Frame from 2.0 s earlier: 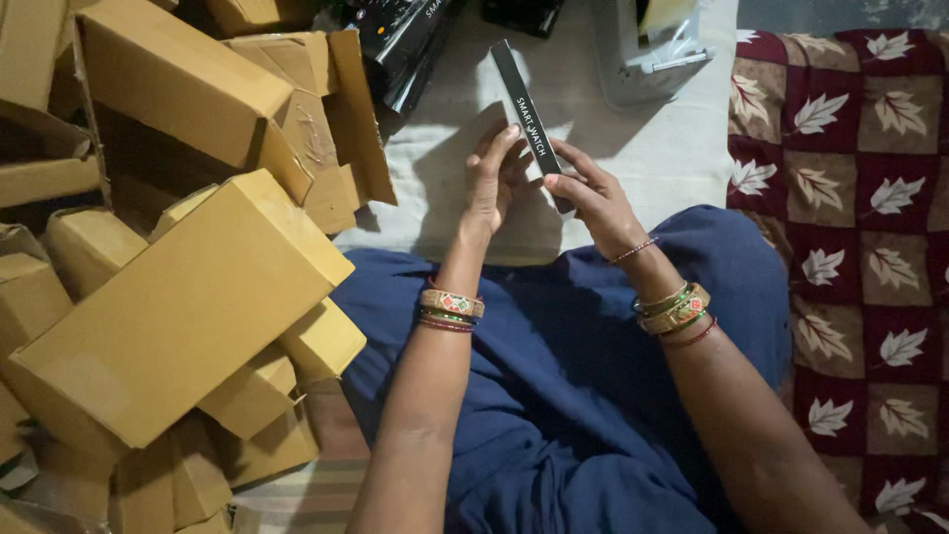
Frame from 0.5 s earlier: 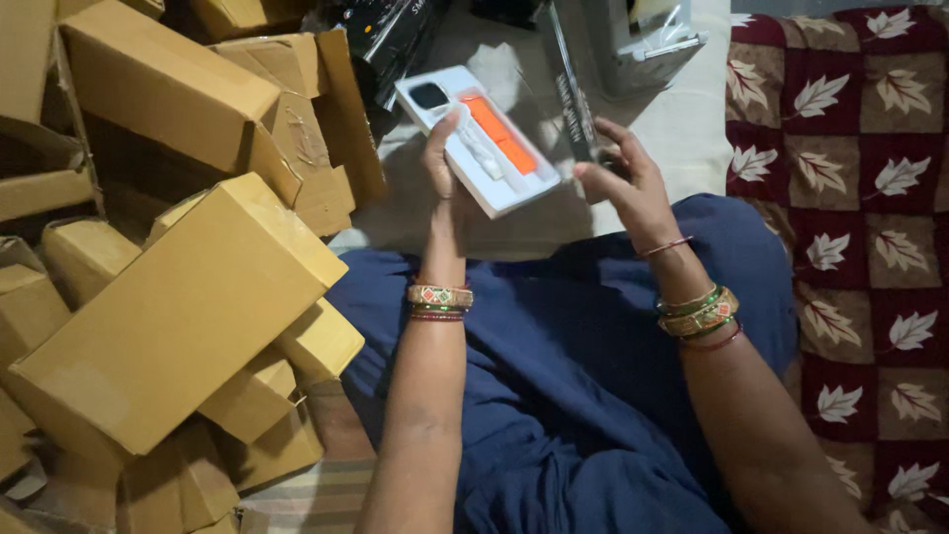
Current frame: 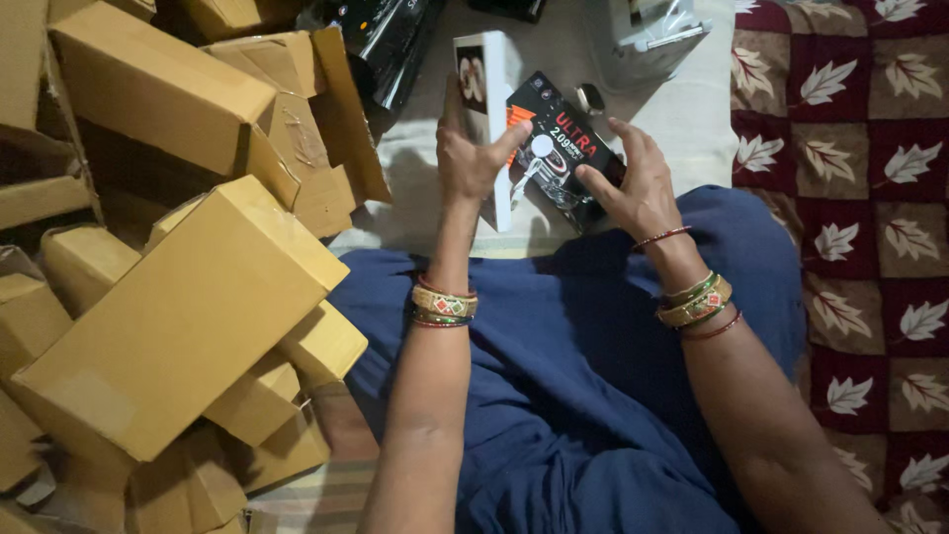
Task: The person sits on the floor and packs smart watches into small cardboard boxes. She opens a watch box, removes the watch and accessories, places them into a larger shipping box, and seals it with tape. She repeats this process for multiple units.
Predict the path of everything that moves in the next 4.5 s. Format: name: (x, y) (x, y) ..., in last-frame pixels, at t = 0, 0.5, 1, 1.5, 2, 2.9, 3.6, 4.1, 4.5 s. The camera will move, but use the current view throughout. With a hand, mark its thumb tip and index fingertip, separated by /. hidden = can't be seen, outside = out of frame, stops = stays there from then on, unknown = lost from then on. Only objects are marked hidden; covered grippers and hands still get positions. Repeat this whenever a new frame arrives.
black smart watch box lid: (564, 153) (561, 153) (532, 151) stops
white compartment tray: (486, 126) (450, 120) (421, 127) (458, 114) (498, 125) (411, 120) (452, 121) (481, 122) (468, 120)
orange watch straps: (519, 122) (519, 122) (519, 122) (519, 122) (520, 124) (522, 127) (596, 77) (521, 109) (503, 121)
white charging cable: (534, 163) (534, 163) (544, 155) (595, 99) (481, 140) (430, 154) (462, 153) (490, 157) (482, 154)
left hand: (528, 126)/(483, 73) (395, 123)/(491, 79) (361, 123)/(442, 73) (413, 100)/(483, 72) (445, 109)/(525, 91) (351, 113)/(419, 63) (403, 99)/(471, 72) (436, 113)/(497, 85) (421, 98)/(491, 66)
right hand: (582, 171)/(617, 120) (595, 162)/(611, 134) (539, 208)/(521, 182) (625, 130)/(614, 113) (479, 232)/(485, 164) (522, 180)/(499, 149) (604, 80)/(619, 72) (517, 130)/(533, 107) (538, 133)/(541, 109)

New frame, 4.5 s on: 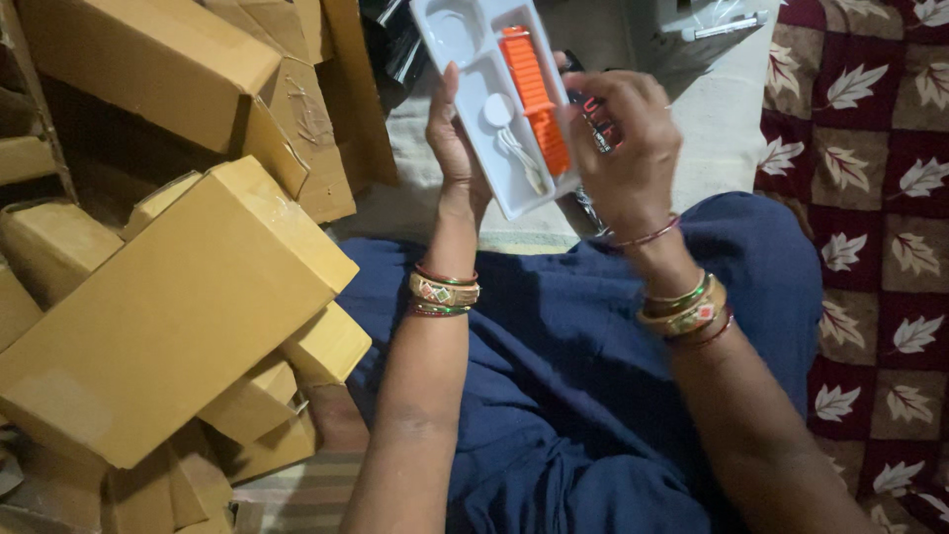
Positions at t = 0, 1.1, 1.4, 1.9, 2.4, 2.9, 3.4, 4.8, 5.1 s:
black smart watch box lid: (593, 148) (593, 148) (593, 148) (593, 148) (593, 148) (593, 148) (593, 148) (593, 148) (584, 129)
white compartment tray: (494, 96) (528, 115) (517, 114) (518, 113) (532, 120) (549, 148) (571, 159) (469, 106) (463, 109)
smart watch body: (624, 87) (634, 92) (657, 62) (670, 91) (664, 82) (648, 77) (574, 95) (426, 27) (417, 30)
orange watch straps: (534, 101) (555, 139) (546, 135) (546, 134) (554, 148) (568, 184) (586, 203) (510, 116) (505, 116)
white charging cable: (513, 139) (517, 162) (510, 159) (511, 158) (515, 166) (526, 187) (551, 199) (475, 152) (470, 151)
left hand: (443, 67)/(524, 34) (492, 79)/(564, 82) (486, 76)/(556, 77) (484, 71)/(554, 74) (492, 74)/(562, 80) (520, 81)/(597, 110) (541, 94)/(588, 105) (389, 64)/(502, 40) (382, 66)/(496, 44)
right hand: (574, 119)/(580, 91) (638, 98)/(643, 82) (690, 69)/(674, 43) (798, 34)/outside (748, 25)/(632, 22) (633, 74)/(636, 73) (572, 116)/(591, 91) (553, 173)/(589, 82) (563, 197)/(607, 75)

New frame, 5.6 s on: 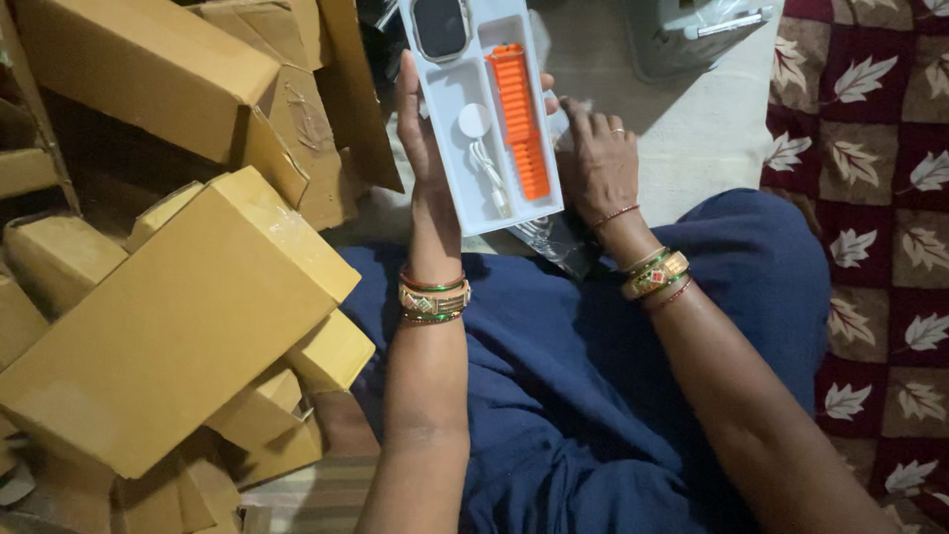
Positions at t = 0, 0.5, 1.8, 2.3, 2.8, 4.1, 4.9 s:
black smart watch box lid: (556, 237) (556, 237) (544, 209) (630, 124) (617, 138) stops
white compartment tray: (480, 111) (535, 113) (521, 52) (511, 114) (527, 139) (518, 132) (522, 125)
smart watch body: (439, 25) (500, 45) hidden (457, 84) (480, 98) (467, 88) (470, 85)
orange watch straps: (519, 122) (570, 133) (504, 20) (515, 91) (533, 128) (535, 129) (536, 120)
white charging cable: (482, 154) (540, 157) hidden hidden hidden hidden (519, 152)
white paper leaflet: (560, 126) (568, 65) (569, 126) (466, 11) stops
left hand: (398, 61)/(517, 54) (469, 70)/(530, 69) (495, 70)/(566, 70) (524, 171)/(537, 139) (495, 146)/(505, 139) (473, 120)/(496, 118) (452, 116)/(484, 105)
right hand: (557, 148)/(568, 101) (620, 114)/(617, 104) (541, 265)/(549, 166) (613, 205)/(662, 104) (496, 97)/(492, 63) (491, 50)/(469, 36) (506, 47)/(486, 20)

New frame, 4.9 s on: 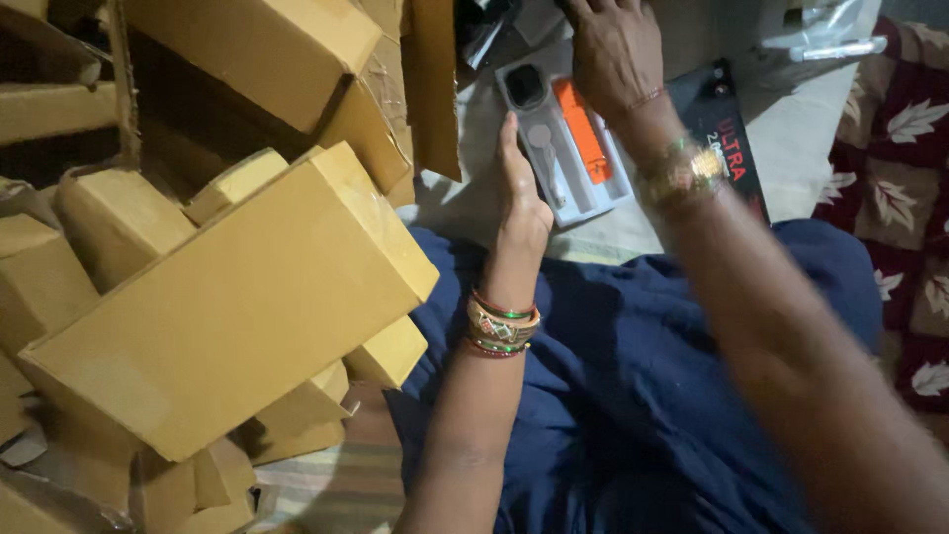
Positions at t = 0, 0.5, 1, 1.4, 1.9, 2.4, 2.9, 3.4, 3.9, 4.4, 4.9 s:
black smart watch box lid: (712, 144) (712, 144) (712, 144) (712, 144) (730, 159) (604, 142) (615, 165) (686, 184) (721, 175) (910, 156) (916, 141)
white charging cable: (550, 160) (547, 160) (532, 167) (532, 167) (532, 167) hidden hidden hidden hidden hidden hidden
white paper leaflet: (540, 19) (540, 19) (559, 89) (572, 134) (559, 143) hidden hidden hidden hidden hidden hidden
tan cardboard shipping box: (233, 300) (233, 300) (233, 300) (233, 300) (233, 300) (233, 300) (233, 300) (233, 300) (231, 300) (578, 182) (637, 223)
left hand: (508, 116)/(539, 108) (532, 123)/(536, 124) (532, 154)/(506, 130) (549, 166)/(515, 132) (537, 145)/(519, 133) (529, 150)/(533, 135) (569, 141)/(555, 135) (574, 148)/(543, 124) (386, 283)/(397, 225) (666, 261)/(660, 289) (608, 274)/(686, 208)
right hand: (584, 53)/(571, 23) (592, 5)/(586, 4) unknown

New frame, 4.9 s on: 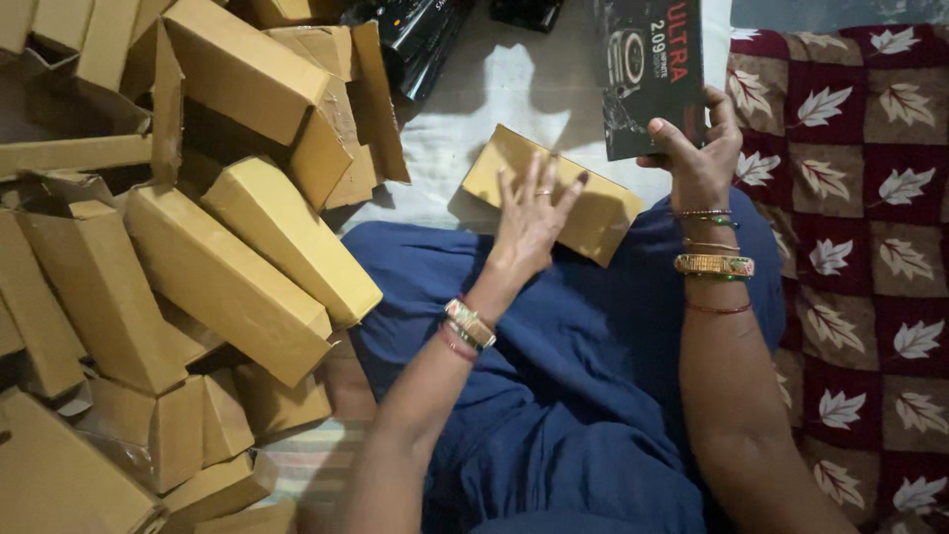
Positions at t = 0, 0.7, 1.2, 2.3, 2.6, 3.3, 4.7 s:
black smart watch box lid: (652, 71) (805, 61) (727, 89) (717, 78) (725, 87) (692, 82) (562, 125)
tan cardboard shipping box: (552, 194) (581, 143) (564, 144) (565, 140) (553, 134) (564, 139) (550, 139)
left hand: (547, 246)/(587, 176) (558, 128)/(543, 89) (531, 103)/(533, 89) (573, 118)/(552, 112) (606, 128)/(539, 124) (576, 131)/(545, 101) (533, 125)/(539, 99)
right hand: (656, 120)/(685, 84) (891, 84)/(897, 58) (856, 120)/(857, 100) (819, 111)/(822, 90) (810, 108)/(814, 87) (765, 100)/(769, 76) (625, 123)/(632, 77)

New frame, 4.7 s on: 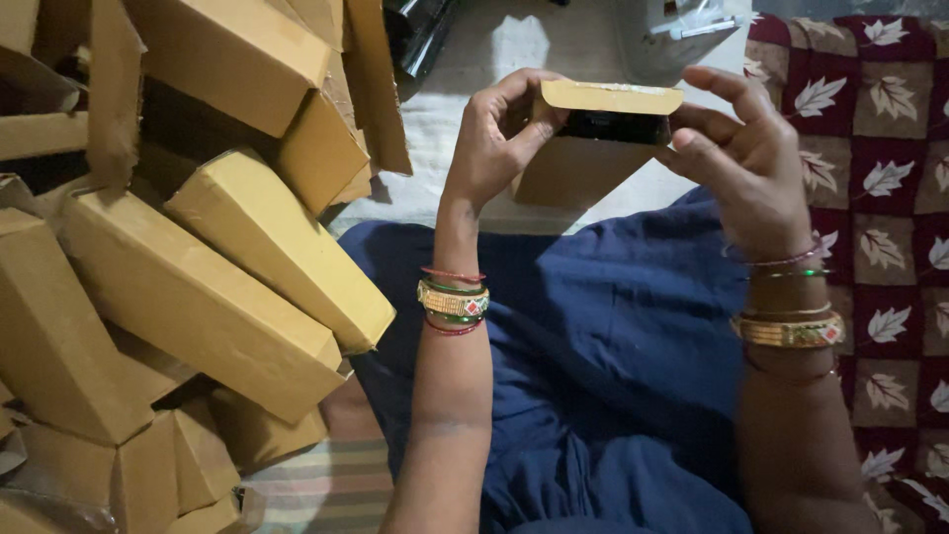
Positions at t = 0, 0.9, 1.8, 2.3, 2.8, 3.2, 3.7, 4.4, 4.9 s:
tan cardboard shipping box: (596, 144) (591, 135) (581, 135) stops
left hand: (560, 119)/(571, 90) (566, 123)/(591, 75) (559, 126)/(584, 99) (592, 134)/(582, 109) (596, 137)/(568, 132) (594, 132)/(570, 127) (595, 132)/(572, 123) (588, 139)/(574, 117) (588, 131)/(576, 99)
right hand: (683, 129)/(690, 71) (654, 102)/(655, 53) (628, 118)/(634, 83) (622, 124)/(631, 100) (680, 18)/(698, 25) (717, 41)/(709, 28) (736, 42)/(729, 38) (696, 84)/(699, 86) (658, 121)/(664, 114)

